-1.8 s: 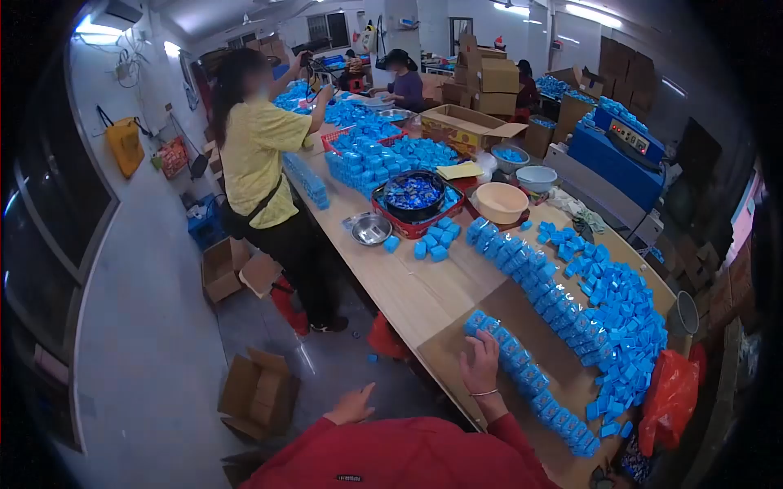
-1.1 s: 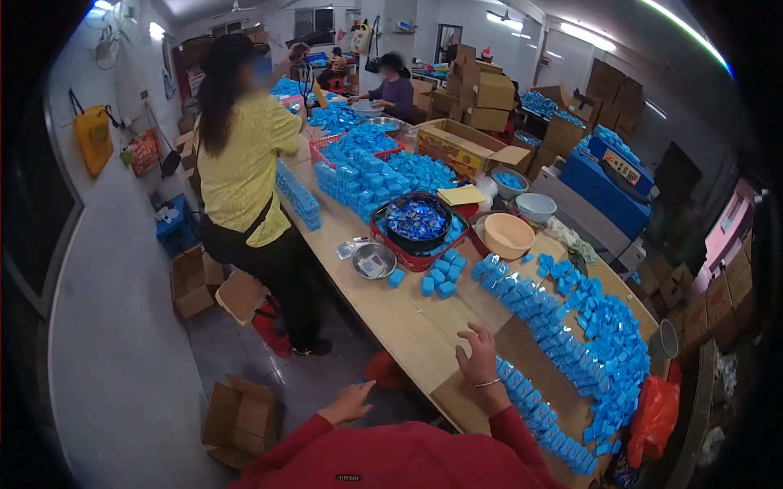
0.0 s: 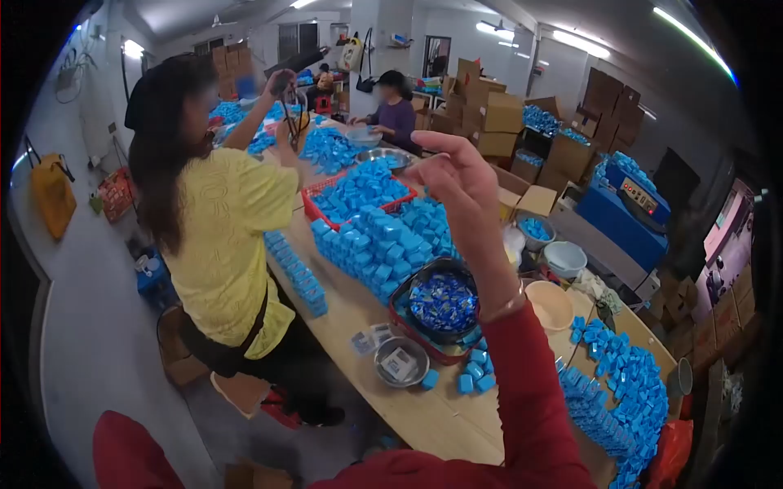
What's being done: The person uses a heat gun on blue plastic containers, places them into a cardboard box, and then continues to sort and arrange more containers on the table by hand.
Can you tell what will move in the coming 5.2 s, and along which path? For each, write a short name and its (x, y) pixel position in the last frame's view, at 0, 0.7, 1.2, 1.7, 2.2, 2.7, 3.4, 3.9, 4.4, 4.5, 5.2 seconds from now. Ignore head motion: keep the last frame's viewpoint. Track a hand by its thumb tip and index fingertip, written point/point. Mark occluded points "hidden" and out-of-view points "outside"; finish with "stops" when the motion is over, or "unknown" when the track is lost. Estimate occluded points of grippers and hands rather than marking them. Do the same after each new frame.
black heat gun: (294, 64) (294, 64) (294, 64) (318, 49) (361, 57) (571, 153) (587, 410) (613, 469) outside outside outside
left hand: (192, 455)/(62, 393) (229, 363)/(199, 329) (234, 393)/(211, 376) (256, 396)/(237, 379) (276, 398)/(257, 378) (315, 400)/(302, 376) (574, 448)/(581, 434) outside/(559, 477) outside outside outside
right hand: (430, 167)/(423, 140) (337, 134)/(334, 133) (298, 70)/(308, 78) (300, 64)/(311, 61) (394, 80)/(387, 72) (559, 256)/(540, 201) (555, 460)/(553, 431) (591, 487)/(600, 462) outside outside outside

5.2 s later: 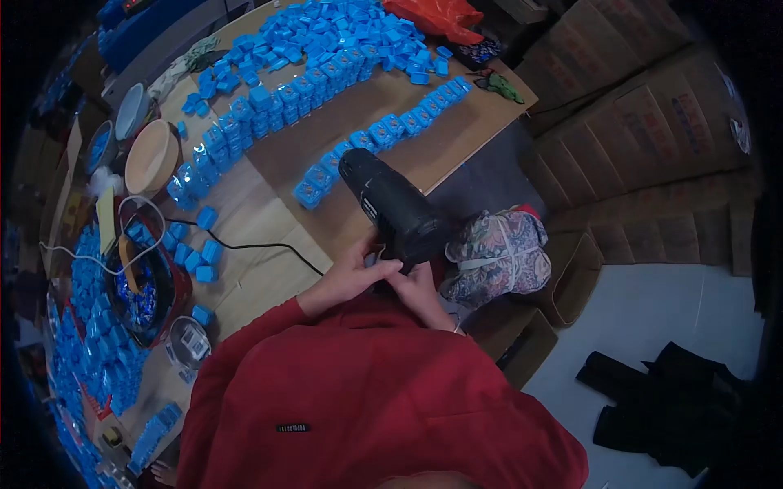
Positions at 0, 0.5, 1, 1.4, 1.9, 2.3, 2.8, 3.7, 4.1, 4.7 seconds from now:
black heat gun: (396, 214) (500, 199) (481, 164) (521, 143) (541, 102) (529, 114) (519, 133) (448, 179) (423, 183) (451, 146)
left hand: (394, 266)/(397, 232) (339, 301)/(331, 286) (319, 292)/(315, 280) (269, 262)/(267, 261) (267, 245)/(264, 244) (264, 250)/(261, 250) (249, 275)/(246, 275) (225, 343)/(221, 344) (230, 333)/(225, 333) (237, 323)/(231, 325)
right hand: (382, 266)/(383, 249) (469, 221)/(471, 216) (467, 183)/(466, 186) (497, 157)/(494, 158) (522, 113)/(519, 119) (515, 130)/(512, 134) (504, 148)/(496, 145) (430, 202)/(423, 197) (422, 225)/(415, 216) (438, 168)/(435, 172)

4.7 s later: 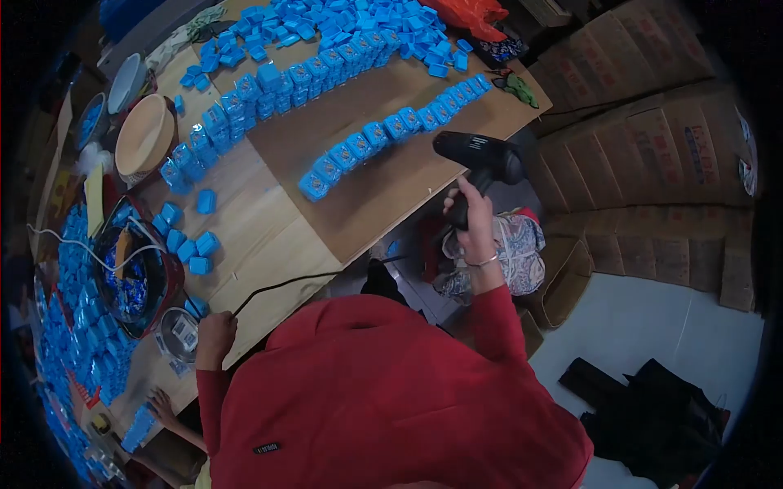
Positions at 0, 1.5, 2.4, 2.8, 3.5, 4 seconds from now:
black heat gun: (480, 159) (443, 32) (306, 68) (362, 168) (498, 181) (461, 177)
left hand: (235, 321)/(229, 323) (233, 279)/(232, 274) (198, 316)/(195, 317) (217, 327)/(214, 326) (219, 342)/(218, 337) (218, 342)/(216, 342)
right hand: (464, 180)/(458, 182) (453, 44)/(458, 57) (313, 99)/(328, 118) (374, 215)/(377, 217) (475, 198)/(468, 193) (459, 206)/(445, 203)

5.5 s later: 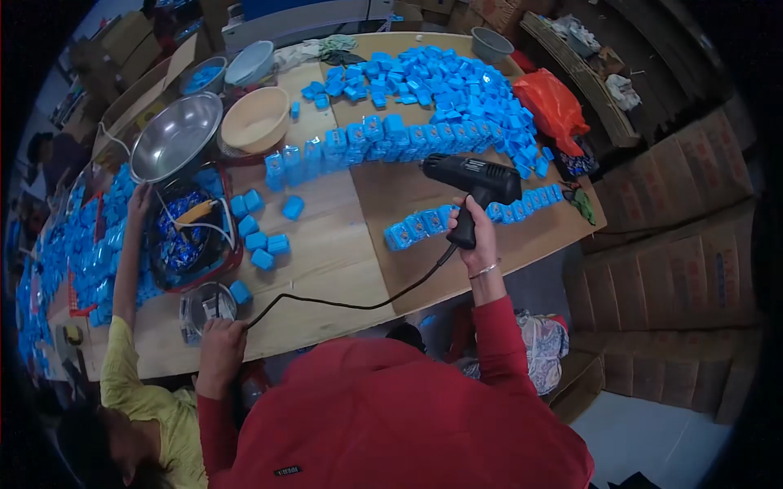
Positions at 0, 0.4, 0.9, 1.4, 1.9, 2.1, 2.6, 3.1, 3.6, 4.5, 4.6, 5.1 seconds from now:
black heat gun: (475, 181) (359, 187) (306, 202) (427, 199) (445, 162) (504, 168) (603, 148) (519, 74) (406, 55) (295, 74) (300, 74) (368, 57)
left hand: (243, 336)/(243, 328) (238, 339)/(237, 333) (230, 344)/(229, 338) (236, 340)/(236, 334) (238, 328)/(238, 323) (234, 325)/(235, 318) (280, 287)/(280, 280) (300, 233)/(301, 223) (282, 213)/(283, 206) (264, 231)/(266, 223) (263, 228)/(265, 221) (269, 225)/(270, 219)
right hand: (471, 198)/(458, 202) (356, 214)/(345, 219) (298, 233)/(298, 242) (410, 210)/(404, 216) (436, 180)/(426, 185) (491, 177)/(478, 181) (595, 151)/(591, 160) (516, 79)/(522, 88) (415, 57)/(422, 71) (305, 76)/(309, 91) (309, 77)/(312, 92) (378, 60)/(384, 73)

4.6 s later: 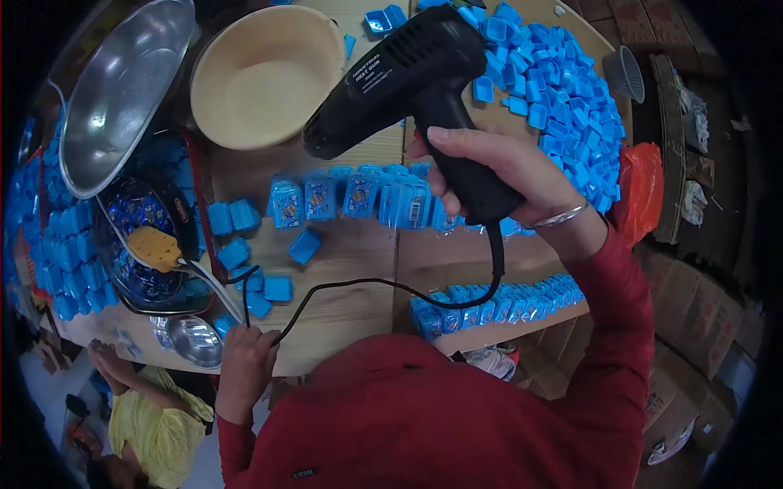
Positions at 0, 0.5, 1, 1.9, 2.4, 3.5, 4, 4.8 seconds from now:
black heat gun: (410, 83) (576, 139) (636, 198) (658, 220) (638, 295) (486, 441) (362, 469) (59, 306)
left hand: (275, 349)/(276, 338) (283, 347)/(284, 335) (297, 348)/(301, 334) (289, 367)/(291, 356) (301, 390)/(304, 381) (243, 397)/(240, 391) (298, 430)/(297, 421) (117, 389)/(130, 369)
right hand: (439, 128)/(422, 153) (589, 190)/(571, 200) (634, 237)/(621, 242) (637, 243)/(628, 253) (617, 304)/(603, 303) (447, 431)/(447, 415) (355, 452)/(358, 439) (76, 303)/(88, 297)

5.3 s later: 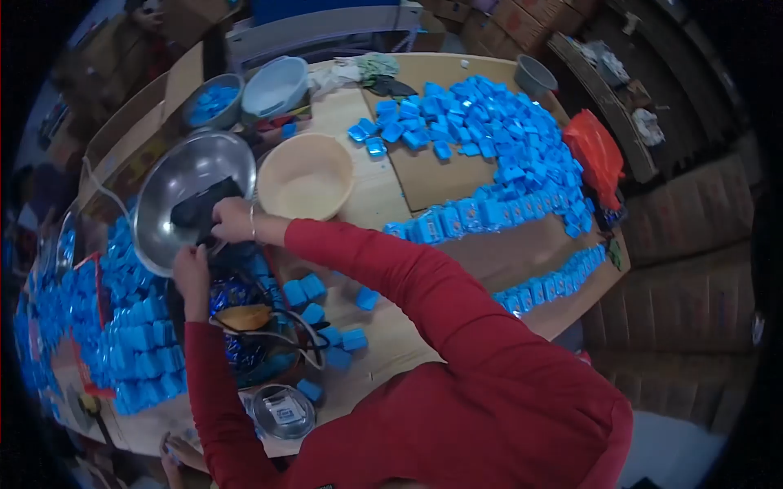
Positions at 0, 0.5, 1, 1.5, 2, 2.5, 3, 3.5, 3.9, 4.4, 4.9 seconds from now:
black heat gun: (206, 205) (229, 227) hidden hidden hidden hidden hidden hidden hidden hidden hidden
empty open cardboard box: hidden (586, 409) (586, 409) (586, 409) (586, 409) (584, 407) (607, 404) (630, 390) (586, 414) (518, 440) (484, 398)
left hand: (199, 245)/(194, 251) (310, 319)/(298, 299) (424, 378)/(431, 358) (488, 427)/(494, 412) (530, 445)/(531, 437) (527, 443)/(524, 436) (532, 440)/(531, 432) (570, 409)/(559, 397) (525, 437)/(526, 420) (434, 482)/(423, 479) (423, 440)/(416, 436)
right hand: (218, 231)/(221, 225) (458, 338)/(452, 333) (527, 421)/(524, 417) (525, 441)/(520, 443) (555, 438)/(550, 440) (564, 426)/(563, 425) (599, 437)/(596, 437) (648, 459)/(648, 456) (641, 422)/(641, 420) (573, 442)/(568, 432) (533, 388)/(532, 386)

